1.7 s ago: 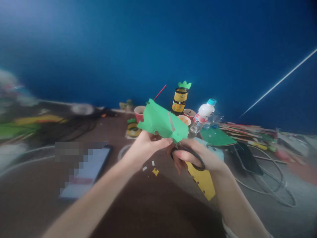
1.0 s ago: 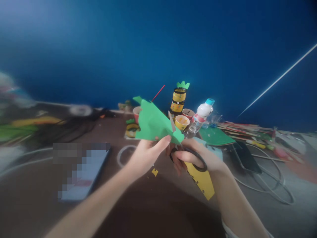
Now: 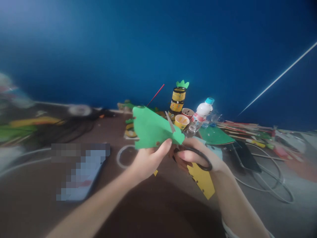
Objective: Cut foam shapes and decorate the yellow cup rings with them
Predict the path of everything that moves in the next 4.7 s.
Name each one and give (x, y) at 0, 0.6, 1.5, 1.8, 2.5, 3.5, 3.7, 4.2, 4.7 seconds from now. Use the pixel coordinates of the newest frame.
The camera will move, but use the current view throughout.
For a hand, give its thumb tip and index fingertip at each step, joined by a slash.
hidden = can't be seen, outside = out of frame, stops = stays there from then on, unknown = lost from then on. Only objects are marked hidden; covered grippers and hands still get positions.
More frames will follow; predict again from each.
green foam sheet: (153, 128) (152, 127) (147, 122) (149, 121) (158, 123) (160, 128) (154, 128) stops
black-handled scissors: (182, 147) (181, 146) (182, 151) (181, 153) (177, 150) (179, 151) (177, 151) (175, 150) (175, 148)
left hand: (169, 139)/(167, 152) (168, 139)/(167, 148) (155, 122)/(157, 122) (153, 126)/(153, 123) (158, 129)/(162, 123) (157, 134)/(160, 132) (159, 134)/(158, 128) (160, 134)/(161, 128) (161, 134)/(162, 133)
right hand: (179, 156)/(181, 163) (178, 156)/(179, 160) (179, 158)/(173, 167) (178, 161)/(174, 170) (174, 155)/(163, 159) (174, 158)/(172, 163) (172, 158)/(169, 164) (169, 155)/(165, 157) (169, 153)/(163, 155)

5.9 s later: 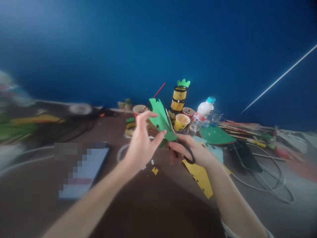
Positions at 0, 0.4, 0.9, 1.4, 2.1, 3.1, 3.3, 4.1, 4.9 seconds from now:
green foam sheet: (161, 119) (161, 117) (163, 119) (164, 121) (166, 131) (172, 138) (176, 141) (177, 147) (173, 156)
black-handled scissors: (177, 141) (176, 139) (177, 142) (178, 146) (179, 153) (183, 162) (184, 164) (186, 166) (187, 168)
left hand: (164, 131)/(158, 117) (166, 135)/(163, 122) (165, 137)/(164, 120) (163, 140)/(164, 119) (160, 147)/(168, 125) (159, 156)/(174, 137) (158, 158)/(175, 140) (159, 165)/(177, 145) (155, 167)/(178, 148)
right hand: (168, 146)/(170, 151) (167, 145)/(169, 151) (169, 147)/(169, 152) (171, 152)/(174, 159) (174, 162)/(179, 169) (181, 174)/(185, 177) (183, 176)/(186, 179) (186, 180)/(189, 182) (186, 180)/(190, 185)

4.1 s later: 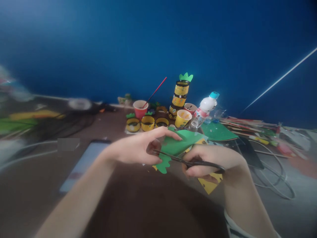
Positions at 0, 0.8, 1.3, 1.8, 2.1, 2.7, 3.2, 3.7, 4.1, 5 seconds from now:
green foam sheet: (178, 143) (174, 153) (172, 159) (172, 158) (178, 145) (189, 170) (189, 172) (186, 169) (193, 167) (198, 171)
black-handled scissors: (188, 163) (189, 164) (188, 164) (187, 162) (196, 153) (194, 137) (184, 148) (179, 153) (187, 152) (193, 147)
small green leaf cutout: hidden hidden hidden hidden (159, 156) (168, 172) (161, 139) (163, 139) (164, 141) (165, 157)
left hand: (160, 161)/(179, 141) (156, 163)/(180, 144) (159, 165)/(180, 144) (158, 163)/(179, 143) (156, 154)/(170, 131) (168, 170)/(181, 149) (159, 140)/(162, 132) (161, 138)/(161, 138) (162, 143)/(161, 142) (164, 153)/(162, 157)
right hand: (188, 176)/(190, 179) (188, 177)/(191, 181) (189, 176)/(192, 181) (188, 174)/(193, 177) (194, 163)/(195, 166) (189, 146)/(193, 149) (177, 152)/(184, 154) (183, 157)/(177, 142) (187, 155)/(184, 143) (175, 145)/(175, 147)

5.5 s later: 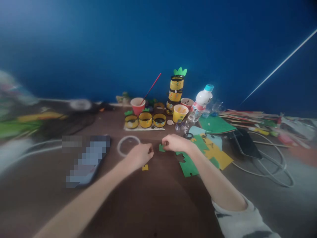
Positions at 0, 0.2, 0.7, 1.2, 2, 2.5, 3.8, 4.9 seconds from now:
black-handled scissors: (189, 139) (189, 139) (189, 139) (189, 139) (189, 139) (186, 146) (188, 140) (181, 140)
white tape roll: (129, 146) (129, 146) (129, 146) (130, 146) (140, 140) (146, 141) (153, 144) (154, 146)
left hand: (153, 153)/(153, 155) (149, 152)/(150, 154) (133, 144)/(136, 144) (139, 150)/(138, 149) (144, 148)/(146, 141) (152, 147)/(147, 139) (159, 145)/(157, 133) (160, 145)/(158, 133)
right hand: (166, 149)/(166, 149) (165, 150)/(165, 149) (163, 149)/(162, 145) (161, 143)/(162, 144) (167, 133)/(162, 132) (191, 149)/(184, 139) (189, 146)/(179, 141) (187, 143)/(176, 140)

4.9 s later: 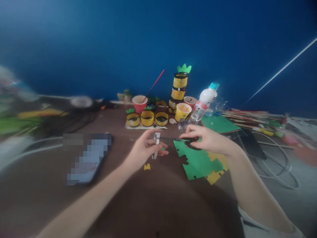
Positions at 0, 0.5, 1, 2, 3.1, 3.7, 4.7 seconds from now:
black-handled scissors: (185, 139) (185, 140) (185, 140) (185, 141) (184, 143) (184, 144) (184, 147)
white tape roll: (156, 145) (156, 146) (156, 148) (157, 148) (158, 149) (159, 150) (160, 151)
left hand: (163, 144)/(161, 132) (163, 144)/(162, 138) (159, 137)/(156, 139) (163, 146)/(159, 139) (164, 148)/(159, 139) (166, 150)/(161, 140) (166, 150)/(162, 140)
right hand: (191, 143)/(179, 139) (191, 144)/(179, 141) (190, 145)/(178, 141) (190, 146)/(178, 141) (186, 151)/(177, 145) (186, 151)/(176, 145) (185, 153)/(174, 147)

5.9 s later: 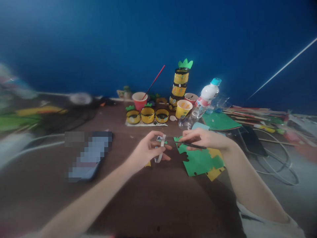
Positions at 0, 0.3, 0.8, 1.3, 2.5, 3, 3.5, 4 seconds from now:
black-handled scissors: (186, 144) (186, 144) (186, 144) (187, 144) (194, 136) (190, 146) hidden hidden
white tape roll: (160, 149) (160, 149) (160, 149) (161, 149) (159, 146) (160, 141) (162, 142) (150, 140)
left hand: (167, 147)/(163, 138) (167, 147)/(164, 138) (167, 148)/(164, 138) (168, 148)/(165, 139) (164, 145)/(163, 135) (165, 147)/(164, 129) (165, 150)/(165, 130) (154, 146)/(156, 136)
right hand: (186, 149)/(176, 145) (186, 149)/(177, 145) (186, 149)/(179, 146) (185, 149)/(179, 146) (196, 143)/(187, 135) (181, 132)/(179, 135) (168, 139)/(170, 140) (171, 131)/(173, 133)

